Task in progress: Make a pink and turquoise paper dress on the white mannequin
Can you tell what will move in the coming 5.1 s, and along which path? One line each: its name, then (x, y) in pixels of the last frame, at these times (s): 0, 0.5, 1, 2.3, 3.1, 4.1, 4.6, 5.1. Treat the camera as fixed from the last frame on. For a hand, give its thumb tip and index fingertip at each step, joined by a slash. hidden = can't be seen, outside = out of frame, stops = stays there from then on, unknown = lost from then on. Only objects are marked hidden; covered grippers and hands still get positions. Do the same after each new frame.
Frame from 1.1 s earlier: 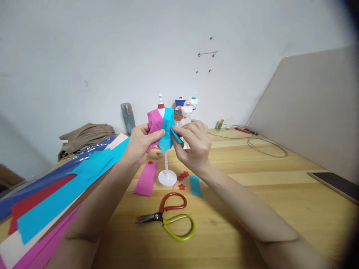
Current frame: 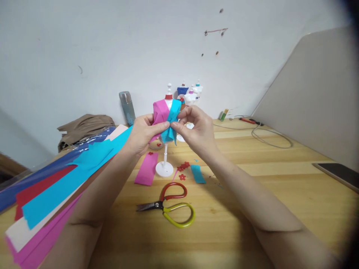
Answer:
white mini mannequin with red collar: (167, 132) (166, 134) (166, 135) (164, 130) (163, 129) stops
pink crepe paper piece: (160, 115) (161, 117) (160, 118) (153, 114) (152, 111) stops
left hand: (173, 123)/(171, 121) (173, 126)/(170, 124) (172, 129)/(169, 125) (166, 125)/(163, 119) (165, 122)/(162, 117) (166, 119)/(160, 115) stops
right hand: (169, 121)/(179, 119) (168, 125)/(170, 117) (168, 126)/(171, 119) (171, 122)/(175, 124) (177, 115)/(176, 113) (183, 121)/(175, 111) (181, 126)/(177, 122) (179, 126)/(174, 125)

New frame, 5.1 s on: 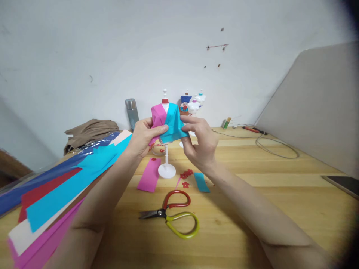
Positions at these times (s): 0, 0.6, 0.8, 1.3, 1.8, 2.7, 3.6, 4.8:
right hand: (185, 134)/(180, 132) (187, 137)/(188, 128) (180, 134)/(187, 118) (178, 128)/(184, 120) (180, 126)/(181, 125) (179, 131)/(176, 136) (177, 132)/(174, 135) (175, 137)/(166, 136)

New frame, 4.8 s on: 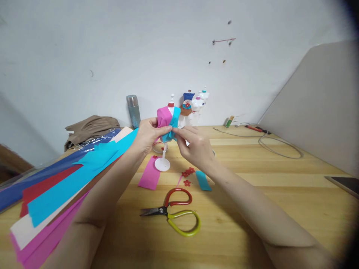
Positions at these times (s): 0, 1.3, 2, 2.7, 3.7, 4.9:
white mini mannequin with red collar: (167, 134) (169, 134) (171, 134) (172, 135) (173, 138) (171, 140)
short turquoise crepe paper piece: (174, 124) (177, 124) (181, 126) (181, 126) (180, 128) (177, 129)
right hand: (177, 134)/(169, 133) (183, 123)/(184, 118) (187, 118)/(189, 118) (180, 122)/(184, 127) (182, 130)/(178, 130) (174, 133)/(174, 134)

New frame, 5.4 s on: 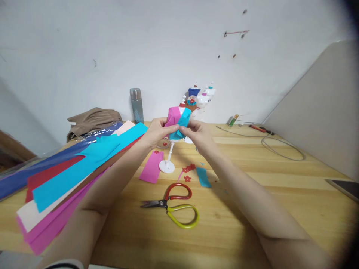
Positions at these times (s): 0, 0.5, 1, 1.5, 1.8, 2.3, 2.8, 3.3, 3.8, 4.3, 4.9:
white mini mannequin with red collar: (174, 135) (177, 135) (177, 136) (177, 135) (176, 135) (176, 135) (175, 135) (175, 134) (173, 137) (175, 139) (184, 135)
pink crepe paper piece: (173, 118) (173, 123) (177, 122) (176, 121) (176, 122) (174, 126) (173, 126) (173, 126) (170, 130) (173, 131) (181, 128)
short turquoise crepe paper piece: (182, 125) (184, 125) (183, 126) (183, 125) (183, 125) (182, 125) (182, 124) (181, 124) (179, 128) (181, 127) (193, 123)
left hand: (184, 126)/(180, 128) (169, 114)/(168, 120) (172, 128)/(172, 135) (172, 127)/(170, 131) (170, 130)/(173, 130) (173, 124)/(168, 125) (177, 127)/(176, 127) (179, 127)/(176, 128) (178, 130)/(176, 128) (180, 132)/(177, 132) (163, 112)/(165, 115)
right hand: (177, 128)/(177, 128) (180, 126)/(181, 127) (179, 127)/(179, 127) (175, 128)/(176, 127) (175, 128)/(177, 128) (175, 129)/(177, 129) (175, 129)/(174, 129) (175, 130)/(175, 131) (173, 132)/(171, 130) (169, 135)/(172, 133) (181, 127)/(183, 128)

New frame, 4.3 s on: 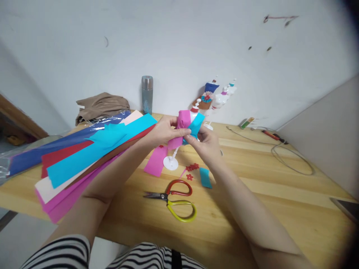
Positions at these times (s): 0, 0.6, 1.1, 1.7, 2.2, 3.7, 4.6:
white mini mannequin with red collar: (183, 135) (192, 131) (186, 130) (186, 132) (184, 132) (189, 127) (189, 127)
pink crepe paper piece: (181, 127) (190, 123) (183, 124) stops
short turquoise crepe paper piece: (194, 128) (207, 122) (194, 124) (196, 124) (193, 129) hidden (136, 177)
long turquoise crepe paper piece: (110, 134) (110, 134) (110, 134) (110, 134) (110, 134) (111, 138) (113, 88)
left hand: (193, 133)/(189, 131) (178, 109)/(178, 112) (185, 125)/(189, 124) (189, 130)/(191, 127) (189, 133)/(190, 129) (109, 142)/(115, 136) (108, 103)/(105, 103)
right hand: (180, 135)/(183, 131) (194, 127)/(195, 128) (185, 132)/(186, 132) (185, 132)/(184, 131) (189, 132)/(188, 132) unknown

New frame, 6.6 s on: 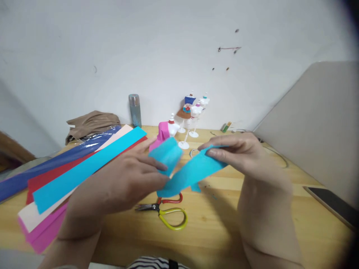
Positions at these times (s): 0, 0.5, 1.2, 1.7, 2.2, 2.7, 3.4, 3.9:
long turquoise crepe paper piece: (181, 173) (177, 159) (195, 160) (198, 161) (199, 154) (197, 160) (201, 164) (202, 155)
left hand: (162, 179)/(157, 197) (153, 155)/(138, 157) (181, 161)/(179, 165) (183, 163)/(182, 164) (189, 161)/(188, 149) (186, 158)/(185, 166) (186, 175)/(181, 176) (187, 165)/(181, 163)
right hand: (204, 152)/(202, 155) (204, 134)/(211, 139) (214, 135)/(205, 118) (222, 144)/(219, 145) (202, 139)/(211, 150) (211, 134)/(215, 145) (231, 128)/(232, 134) (232, 129)/(229, 126)

